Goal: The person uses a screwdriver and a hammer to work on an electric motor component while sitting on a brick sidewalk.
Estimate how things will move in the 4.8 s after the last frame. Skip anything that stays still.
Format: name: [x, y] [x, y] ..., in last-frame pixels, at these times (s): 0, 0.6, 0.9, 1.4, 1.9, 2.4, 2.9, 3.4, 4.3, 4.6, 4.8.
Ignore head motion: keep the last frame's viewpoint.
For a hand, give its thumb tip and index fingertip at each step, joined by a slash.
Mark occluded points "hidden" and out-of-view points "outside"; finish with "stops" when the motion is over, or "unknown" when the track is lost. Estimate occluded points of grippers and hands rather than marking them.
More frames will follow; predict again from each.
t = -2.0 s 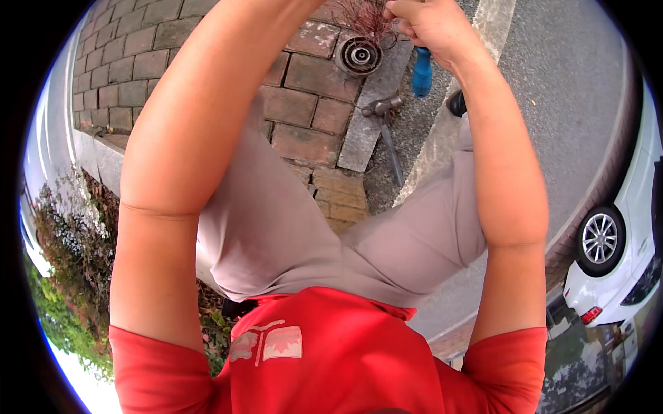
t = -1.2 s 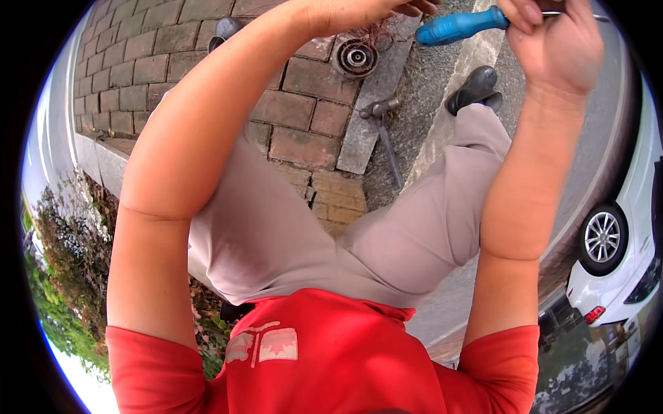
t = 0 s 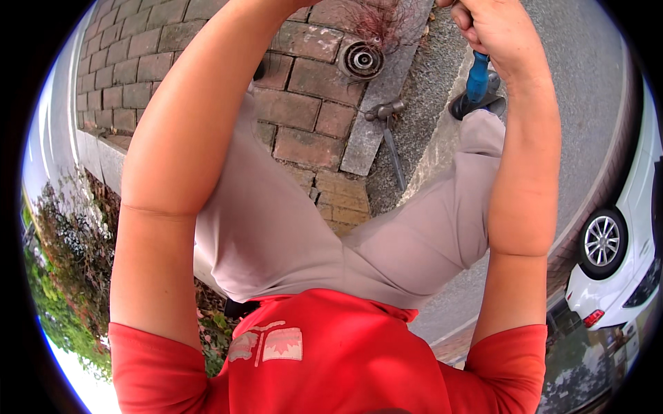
blue-handled screwdriver: [481, 62] [513, 38] [442, 75] [428, 91] [468, 70] [524, 41] [436, 96] [442, 37] [449, 48] [450, 56] [449, 104]
left hand: outside [453, 7]/[438, 19] outside outside outside [428, 42]/[424, 50] [402, 6]/[403, 21] outside [402, 27]/[389, 33] [383, 18]/[364, 33] [382, 6]/[368, 27]

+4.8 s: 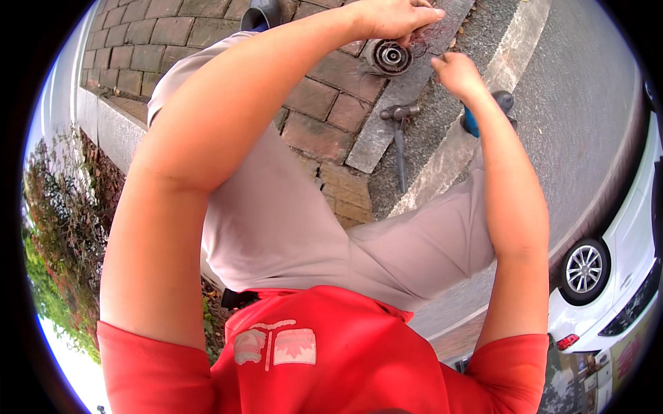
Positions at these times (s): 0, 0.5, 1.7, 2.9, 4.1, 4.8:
blue-handled screwdriver: [469, 118] [434, 111] [436, 89] [452, 95] [430, 107] [421, 108]
left hand: [435, 13]/[415, 29] [442, 30]/[434, 28] [419, 30]/[402, 27] [415, 32]/[397, 29] [413, 30]/[386, 32] [417, 33]/[389, 28]
right hand: [429, 55]/[438, 58] [400, 60]/[410, 79] [387, 71]/[391, 69] [399, 72]/[401, 70] [409, 69]/[414, 69] [407, 67]/[412, 72]

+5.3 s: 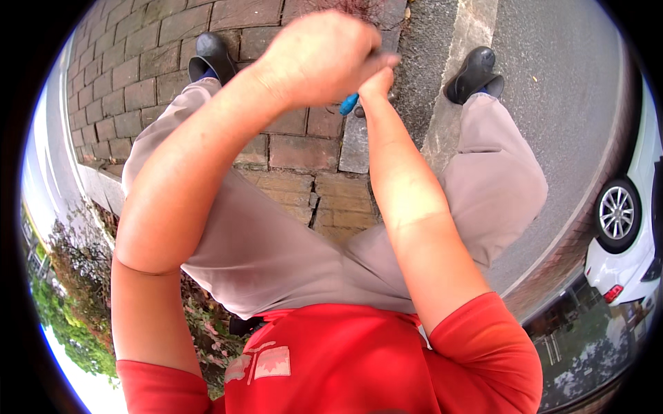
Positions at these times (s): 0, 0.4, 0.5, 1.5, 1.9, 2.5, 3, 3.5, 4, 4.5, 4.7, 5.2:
blue-handled screwdriver: [351, 101] [343, 101] [342, 99] [361, 98] [349, 91] [379, 110] [373, 45] [379, 71] [385, 99] [401, 110] [417, 100] hidden
round metal motor housing: [336, 52] [342, 52] [342, 52] [344, 52] [343, 52] [347, 52] [345, 55] [348, 58] [354, 53] [343, 55] stops
left hand: [365, 78]/[346, 61] [332, 74]/[334, 37] [333, 71]/[333, 34] [338, 76]/[331, 45] [337, 75]/[333, 42] [336, 69]/[333, 42] [348, 46]/[363, 36] [341, 49]/[363, 40] [349, 53]/[344, 44] [343, 56]/[343, 51] [345, 57]/[345, 52] [343, 52]/[350, 47]
right hand: [363, 57]/[364, 63] [350, 54]/[354, 60] [350, 54]/[353, 61] [355, 47]/[356, 57] [360, 39]/[357, 48] [380, 49]/[374, 62] [365, 47]/[368, 52] [353, 46]/[358, 48] [351, 49]/[355, 48] [358, 55]/[364, 60] [352, 58]/[359, 61] [376, 54]/[376, 53]

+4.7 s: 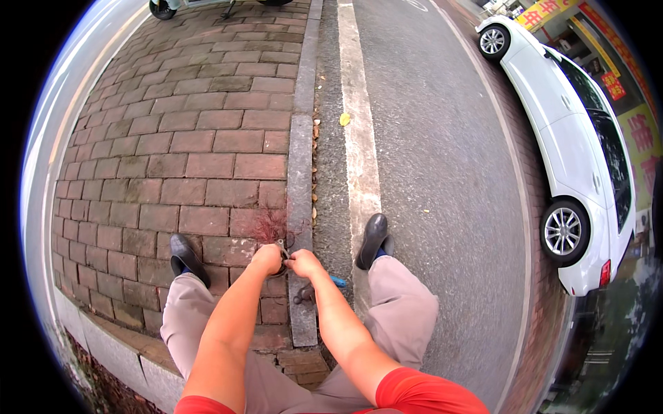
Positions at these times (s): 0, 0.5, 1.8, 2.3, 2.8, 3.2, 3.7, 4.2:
blue-handled screwdriver: [336, 280] hidden [331, 265] [336, 252] [336, 264] [338, 266] [339, 267] hidden
left hand: [279, 261]/[279, 257] [277, 258]/[281, 253] [268, 253]/[273, 245] [270, 253]/[274, 244] [273, 267]/[271, 252] [272, 269]/[270, 252] [289, 281]/[259, 257] [289, 275]/[261, 253]
right hand: [284, 261]/[289, 262] [299, 255]/[299, 254] [291, 248]/[294, 247] [295, 252]/[297, 249] [281, 256]/[290, 257] stops

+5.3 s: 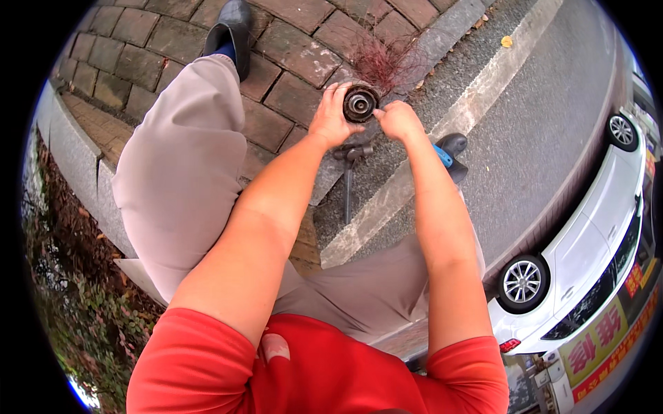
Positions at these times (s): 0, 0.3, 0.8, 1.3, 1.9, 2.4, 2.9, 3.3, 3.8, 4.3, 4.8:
blue-handled screwdriver: [439, 153] [400, 165] [403, 169] [403, 160] [373, 180] [365, 171] [397, 140] [393, 139] [396, 137] stops
right hand: [380, 111]/[388, 116] [379, 106]/[376, 119] [383, 108]/[381, 120] [382, 106]/[379, 120] [379, 141]/[370, 145] [353, 183]/[355, 162] [395, 152]/[399, 135] [393, 148]/[396, 133] stops

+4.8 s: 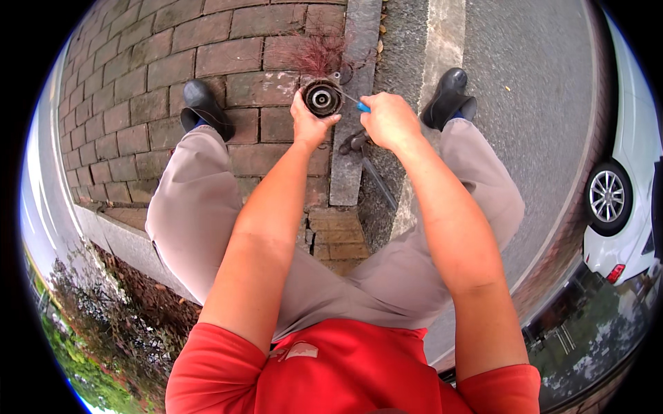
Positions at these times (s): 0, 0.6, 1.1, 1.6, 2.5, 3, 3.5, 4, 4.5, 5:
blue-handled screwdriver: [362, 106] [361, 98] [347, 78] [346, 72] [343, 60] [345, 59] [352, 52] stops
hammer with gray handle: [368, 166] [368, 166] [368, 166] [368, 166] [375, 144] [524, 169] [559, 165] [513, 134] [486, 134] [481, 146]
left hand: [338, 118]/[300, 88] [340, 119]/[301, 90] [330, 128]/[306, 117] [367, 85]/[362, 66] [355, 70]/[342, 56] [360, 71]/[342, 56] [369, 62]/[349, 51] [369, 65]/[350, 53] stops
right hand: [368, 115]/[365, 108] [370, 103]/[368, 99] [356, 70]/[364, 72] [361, 21]/[360, 32] [364, 140]/[369, 142] [489, 54]/[502, 50] [496, 38]/[489, 34] [452, 25]/[454, 29] [425, 33]/[430, 19] [421, 40]/[419, 18]

